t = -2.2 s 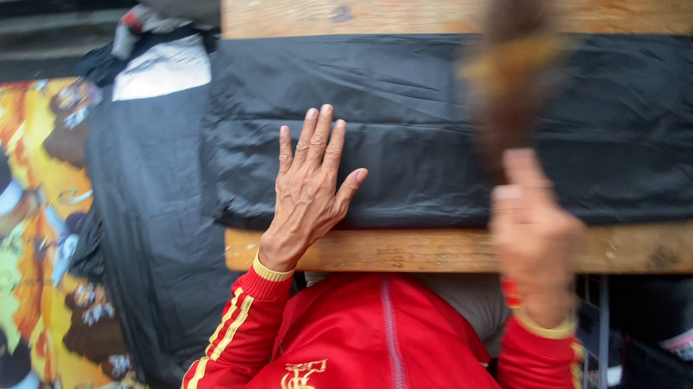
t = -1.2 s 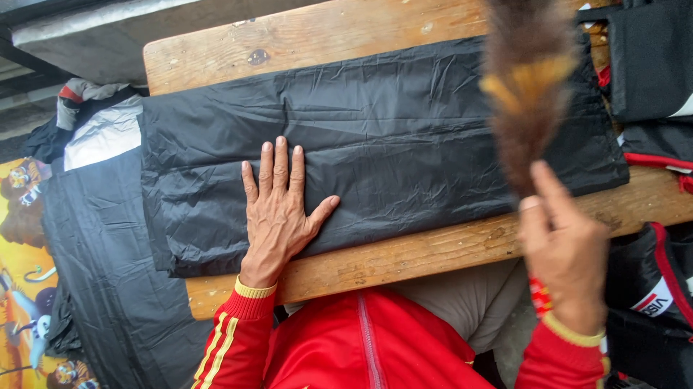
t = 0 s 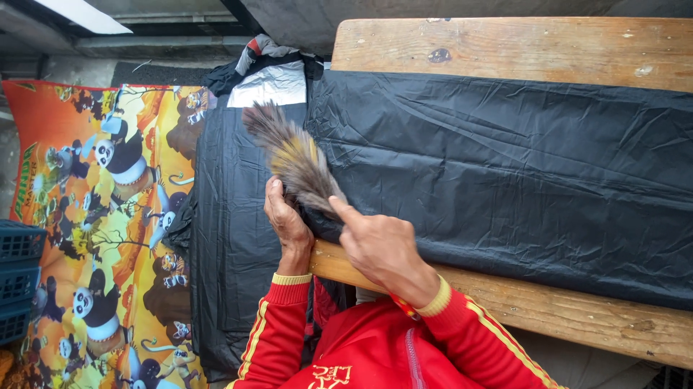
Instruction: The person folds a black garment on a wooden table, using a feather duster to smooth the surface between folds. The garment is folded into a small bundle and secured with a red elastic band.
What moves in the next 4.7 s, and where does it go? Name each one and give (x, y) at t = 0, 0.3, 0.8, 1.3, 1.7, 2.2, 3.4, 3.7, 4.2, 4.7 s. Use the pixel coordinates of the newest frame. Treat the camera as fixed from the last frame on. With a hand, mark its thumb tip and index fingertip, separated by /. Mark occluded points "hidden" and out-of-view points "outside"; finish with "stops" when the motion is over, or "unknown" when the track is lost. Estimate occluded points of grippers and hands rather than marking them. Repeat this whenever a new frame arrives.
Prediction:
black garment: (509, 173) (507, 177) (546, 181) (574, 190) (556, 187) (552, 193) (524, 183) (540, 183) (513, 180) (503, 180)
feather duster with red handle: (301, 168) (476, 155) (314, 199) (549, 191) outside (617, 233) outside (461, 194) outside (375, 225)
left hand: (275, 184)/(279, 175) (267, 180)/(284, 169) (267, 154)/(276, 154) (438, 183)/(423, 139) (437, 186)/(420, 139) (438, 185)/(419, 138) (432, 183)/(414, 137) (421, 183)/(409, 137) (404, 171)/(391, 139) (315, 225)/(284, 207)
right hand: (350, 231)/(331, 196) (493, 245)/(485, 206) (359, 264)/(339, 232) (569, 296)/(566, 251) outside (656, 338)/(660, 299) outside (516, 288)/(504, 252) outside (477, 265)/(438, 247)

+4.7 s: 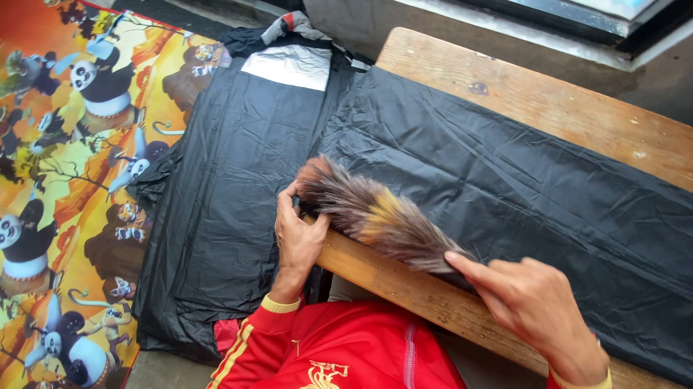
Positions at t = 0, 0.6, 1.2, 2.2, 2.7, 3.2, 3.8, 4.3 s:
black garment: (520, 211) (515, 188) (503, 207) (546, 230) (534, 251) (514, 255) (578, 200) (545, 198)
feather duster with red handle: (392, 224) (385, 162) (416, 114) outside (601, 174) (633, 155) outside (624, 215)
left hand: (328, 210)/(302, 184) (308, 198)/(312, 196) (319, 194)/(313, 197) (471, 176)/(484, 114) (432, 161)/(435, 130) (421, 133)/(428, 127) (431, 192)/(459, 198) (440, 244)/(468, 210)
right hand: (480, 281)/(450, 257) (471, 202)/(440, 177) (484, 164)/(468, 141) outside (631, 216)/(660, 218) (658, 267)/(679, 246) outside (550, 317)/(616, 271)

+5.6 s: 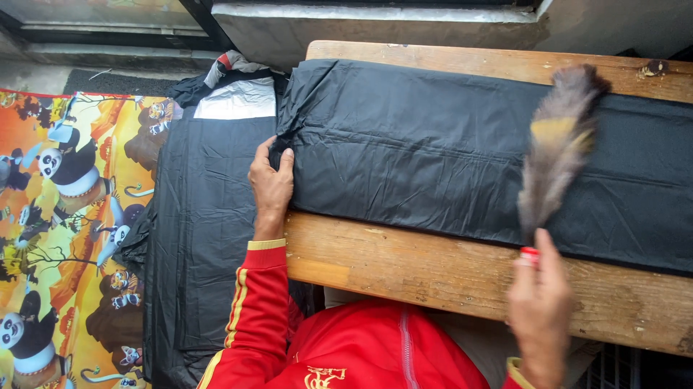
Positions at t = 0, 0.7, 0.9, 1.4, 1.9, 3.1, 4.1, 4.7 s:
black garment: (493, 157) (494, 158) (502, 153) (486, 151) (481, 152) (485, 159) (500, 160) (509, 159)
feather duster with red handle: (554, 157) (487, 75) (480, 68) (486, 68) (485, 67) (408, 139) (630, 166) (467, 181)
left hand: (288, 150)/(276, 137) (311, 70)/(296, 70) (323, 61)/(310, 58) (305, 59)/(294, 82) (282, 115)/(261, 106) (271, 173)/(272, 166) (379, 165)/(364, 129) (380, 164)/(367, 130)
right hand: (524, 260)/(540, 233) (476, 167)/(490, 140) (473, 168)/(488, 140) (476, 164)/(492, 139) (477, 165)/(493, 138) (402, 244)/(409, 210) (636, 269)/(635, 245) (522, 270)/(517, 243)

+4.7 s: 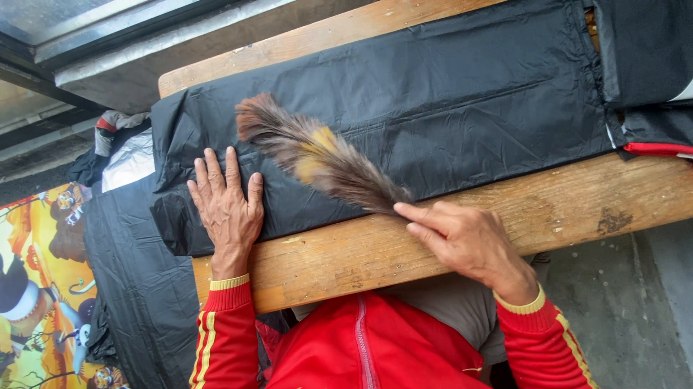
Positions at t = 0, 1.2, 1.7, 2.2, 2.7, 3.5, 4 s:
black garment: (379, 121) (376, 125) (383, 131) (373, 133) (367, 135) (368, 134) (335, 145)
feather duster with red handle: (330, 164) (564, 74) (413, 280) (330, 249) (473, 208) (555, 192) (338, 223)
left hand: (257, 177)/(229, 149) (288, 200)/(258, 165) (294, 223)/(296, 217) (278, 211)/(280, 210) (266, 207)/(265, 205) (261, 198)/(262, 197) (250, 176)/(252, 174)
right hand: (413, 228)/(399, 204) (587, 175)/(589, 151) (531, 354)/(508, 324) (403, 300)/(385, 279) (536, 304)/(528, 276) (563, 239)/(569, 218) (414, 300)/(402, 272)

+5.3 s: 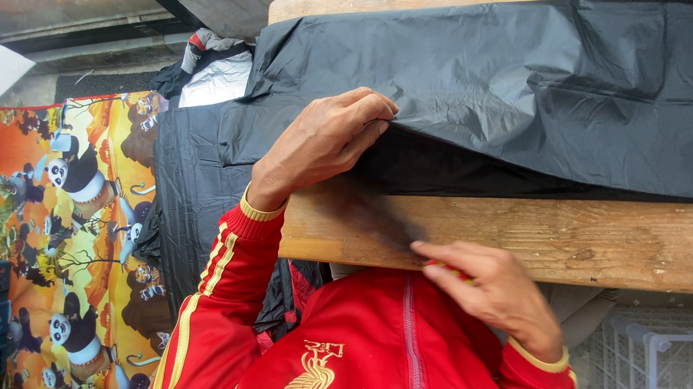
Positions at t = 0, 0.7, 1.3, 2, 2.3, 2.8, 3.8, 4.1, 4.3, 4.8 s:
black garment: (476, 103) (506, 92) (489, 103) (496, 106) (485, 104) (503, 111) (484, 100) (495, 98) (503, 95) (479, 101)
feather duster with red handle: (368, 213) (497, 201) (615, 214) outside outside (522, 89) outside (621, 80) (455, 100) outside
left hand: (383, 121)/(386, 119) (381, 136)/(386, 134) (411, 200)/(425, 156) (408, 193)/(424, 156) (411, 192)/(426, 156) (414, 193)/(428, 156) (412, 193)/(427, 156) (414, 193)/(428, 155) (415, 195)/(428, 158) (406, 193)/(420, 154)
right hand: (428, 272)/(414, 248) (553, 287)/(551, 256) (612, 246)/(627, 219) outside outside (560, 200)/(559, 175) outside (615, 225)/(628, 194) (515, 209)/(505, 182) (690, 215)/outside

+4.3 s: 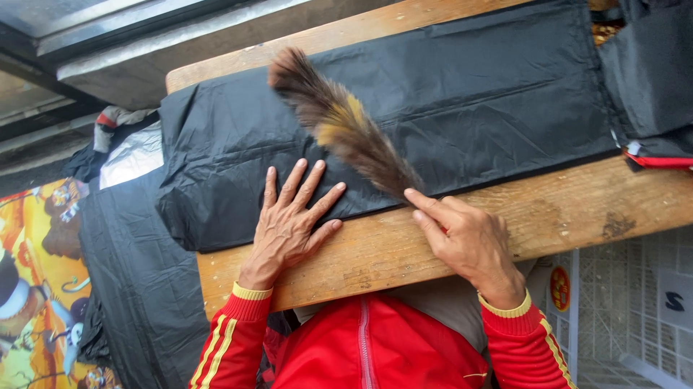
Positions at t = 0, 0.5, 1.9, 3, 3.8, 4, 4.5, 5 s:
black garment: (390, 117) (371, 127) (373, 127) (334, 128) (323, 127) (307, 130) (332, 129) (313, 137)
feather duster with red handle: (349, 132) (547, 71) (541, 72) (327, 63) (334, 47) (314, 64) (174, 210) (287, 128)
left hand: (342, 222)/(345, 186) (334, 222)/(336, 185) (332, 222)/(329, 183) (152, 89)/(137, 119) (163, 152)/(150, 149) (173, 178)/(153, 167) (161, 187)/(161, 181) (137, 192)/(159, 179)
right hand: (426, 214)/(412, 192) (567, 181)/(591, 149) (535, 175)/(565, 152) (361, 140)/(362, 113) (364, 134)/(366, 109) (352, 147)/(352, 120) (249, 262)/(231, 242) (317, 207)/(313, 181)

